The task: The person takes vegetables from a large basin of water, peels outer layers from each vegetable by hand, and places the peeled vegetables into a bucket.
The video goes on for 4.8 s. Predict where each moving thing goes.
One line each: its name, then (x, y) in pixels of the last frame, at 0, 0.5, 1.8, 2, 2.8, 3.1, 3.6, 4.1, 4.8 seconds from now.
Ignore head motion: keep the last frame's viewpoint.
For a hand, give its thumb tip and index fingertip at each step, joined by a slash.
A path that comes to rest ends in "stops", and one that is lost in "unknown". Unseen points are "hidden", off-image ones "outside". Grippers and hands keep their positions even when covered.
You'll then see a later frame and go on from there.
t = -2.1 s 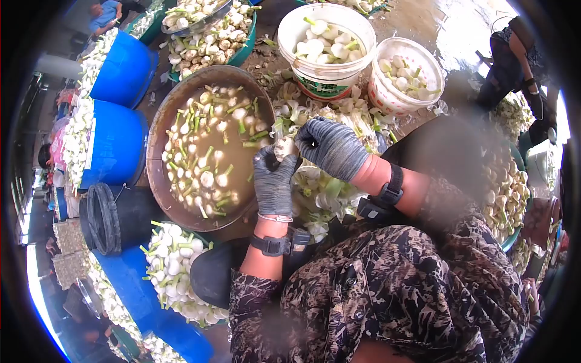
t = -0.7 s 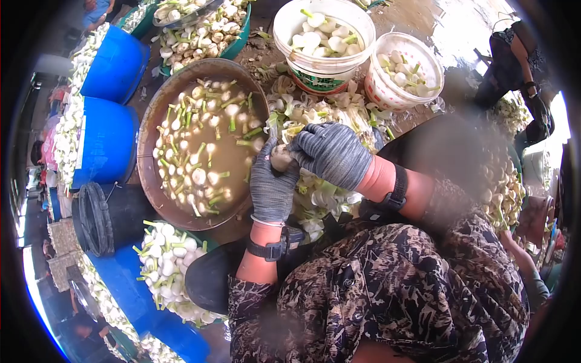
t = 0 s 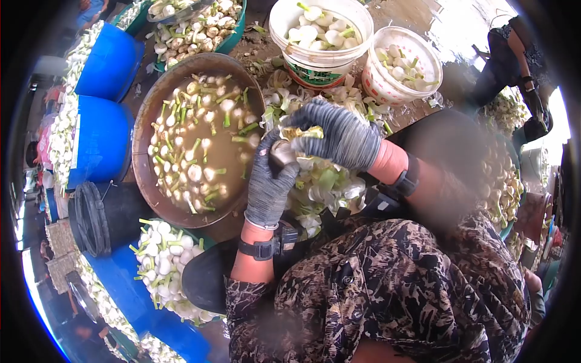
garlic bulb with green stem: (282, 152) (289, 149) (291, 132) (290, 131) (317, 83) hidden hidden hidden hidden
garlic bulb with green stem: hidden hidden hidden hidden hidden hidden hidden (260, 125) (279, 138)
left hand: (295, 163)/(281, 135) (294, 159)/(281, 133) (296, 138)/(289, 125) (296, 136)/(286, 125) (305, 81)/(313, 78) (338, 76)/(336, 72) (253, 140)/(250, 137) (263, 132)/(258, 113) (283, 148)/(268, 124)
right hand: (295, 140)/(295, 127) (292, 129)/(296, 126) (302, 128)/(309, 129) (306, 130)/(311, 130) (325, 167)/(325, 165) (321, 170)/(325, 162) (314, 174)/(321, 165) (289, 124)/(293, 118) (298, 128)/(302, 123)

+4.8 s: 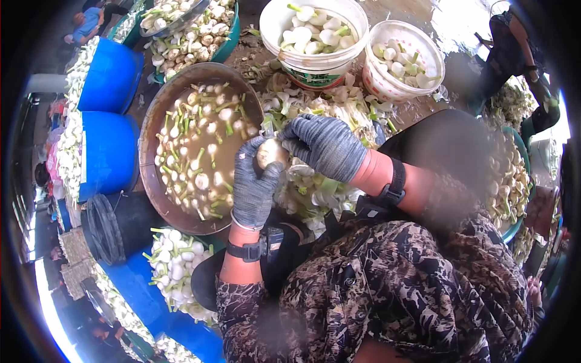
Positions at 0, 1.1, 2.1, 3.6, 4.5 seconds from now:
garlic bulb with green stem: (271, 154) (270, 161) (279, 159) (295, 59) hidden
left hand: (277, 163)/(261, 139) (278, 169)/(269, 139) (288, 167)/(273, 136) (262, 54)/(280, 51) (248, 156)/(250, 148)
right hand: (289, 144)/(294, 138) (286, 160)/(285, 151) (286, 144)/(289, 143) (319, 181)/(317, 178) (295, 168)/(295, 159)

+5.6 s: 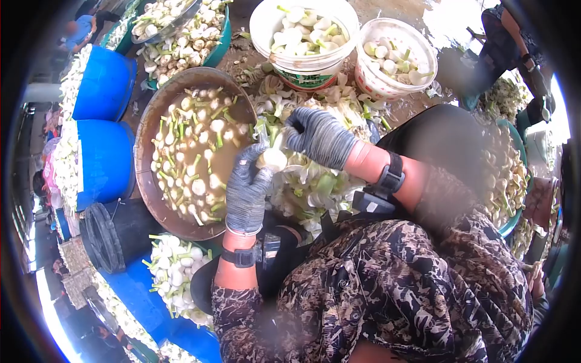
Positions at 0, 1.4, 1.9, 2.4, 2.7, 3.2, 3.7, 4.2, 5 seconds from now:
garlic bulb with green stem: (272, 160) (269, 162) (265, 164) (278, 167) (278, 161) (278, 157) (275, 126) hidden hidden
left hand: (268, 169)/(261, 147) (270, 166)/(269, 137) (271, 165)/(269, 138) (283, 172)/(274, 137) (282, 168)/(273, 148) (280, 164)/(275, 144) (268, 128)/(271, 110) (258, 102)/(259, 99) (240, 136)/(236, 123)
right hand: (288, 133)/(294, 129) (287, 148)/(284, 147) (280, 156)/(281, 147) (282, 160)/(287, 160) (285, 143)/(284, 147) (288, 155)/(295, 150) (317, 150)/(315, 147) (305, 173)/(315, 166) (280, 142)/(280, 133)

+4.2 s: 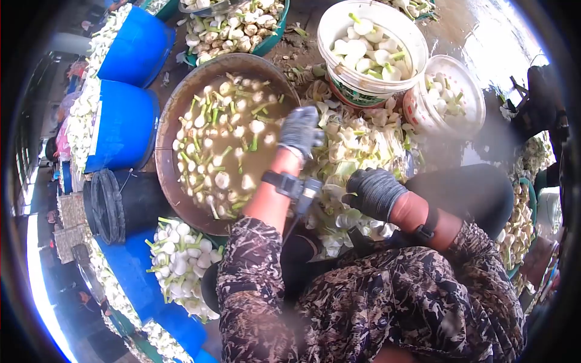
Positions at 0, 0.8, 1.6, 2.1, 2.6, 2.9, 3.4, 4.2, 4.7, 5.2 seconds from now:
garlic bulb with green stem: hidden (289, 137) (326, 177) (325, 183) (331, 192) (335, 196) (331, 185) hidden hidden hidden
large garlic bulb with green stem: hidden hidden (311, 144) (311, 144) (311, 144) (311, 144) (311, 144) (311, 144) (288, 134) (289, 147)
left hand: (315, 112)/(314, 109) (288, 143)/(284, 128) (329, 190)/(318, 167) (327, 195)/(316, 167) (338, 199)/(325, 162) (343, 211)/(336, 165) (333, 198)/(324, 160) (411, 100)/(410, 88) (286, 125)/(278, 121) (284, 148)/(289, 136)
right hand: (349, 199)/(358, 194) (339, 167)/(339, 157) (360, 145)/(364, 143) (352, 146)/(357, 142) (349, 190)/(344, 179) (346, 187)/(345, 177) (340, 185)/(342, 179) (351, 207)/(349, 201) (349, 198)/(352, 188) (340, 179)/(345, 171)

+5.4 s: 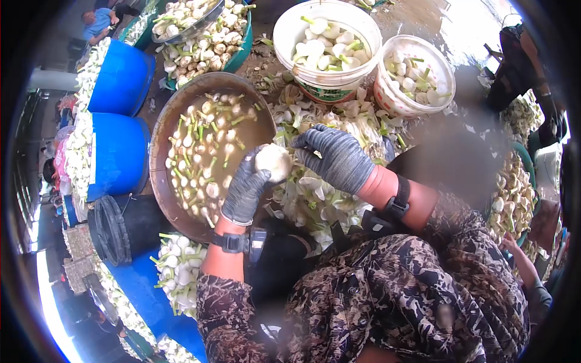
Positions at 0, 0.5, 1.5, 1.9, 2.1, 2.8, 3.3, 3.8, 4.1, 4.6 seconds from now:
large garlic bulb with green stem: (273, 162) (292, 175) (279, 171) (276, 178) (277, 179) (291, 180) (304, 193) (288, 171) (286, 169) (284, 175)
left hand: (269, 170)/(266, 148) (296, 189)/(286, 161) (262, 181)/(270, 151) (263, 185)/(274, 157) (262, 184)/(276, 155) (304, 193)/(288, 155) (316, 209)/(302, 159) (294, 179)/(284, 157) (281, 182)/(283, 159) (288, 185)/(280, 165)
right hand: (301, 155)/(301, 146) (309, 157)/(314, 150) (328, 115)/(332, 107) (322, 130)/(323, 123) (314, 152)/(310, 136) (305, 167)/(308, 161) (300, 168)/(306, 162) (304, 166)/(307, 167) (312, 152)/(315, 155) (305, 167)/(299, 155)

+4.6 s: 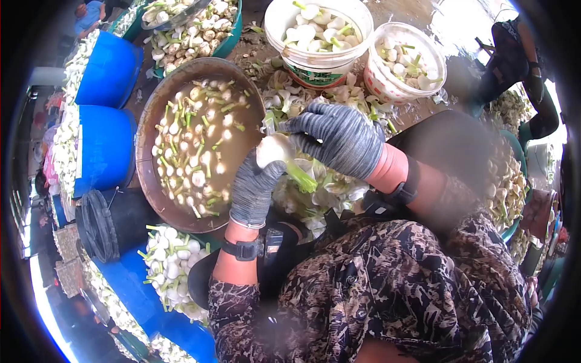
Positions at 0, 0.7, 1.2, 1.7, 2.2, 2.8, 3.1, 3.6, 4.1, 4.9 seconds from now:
large garlic bulb with green stem: (275, 153) (290, 160) (280, 159) (272, 161) (266, 147) hidden hidden hidden hidden hidden
garlic bulb with green stem: hidden hidden hidden hidden hidden hidden hidden (249, 112) (274, 128) (271, 151)
left hand: (281, 160)/(271, 142) (308, 172)/(293, 148) (293, 169)/(276, 146) (268, 175)/(267, 141) (242, 153)/(262, 135) (204, 93)/(215, 85) (212, 115)/(216, 124) (252, 115)/(250, 110) (282, 142)/(262, 114) (270, 167)/(264, 132)
right hand: (299, 140)/(293, 128) (300, 161)/(293, 147) (303, 140)/(297, 128) (313, 108)/(314, 101) (293, 163)/(292, 146) (318, 170)/(317, 165) (315, 173)/(312, 162) (302, 159)/(309, 153) (298, 123)/(301, 116) (319, 105)/(321, 108)

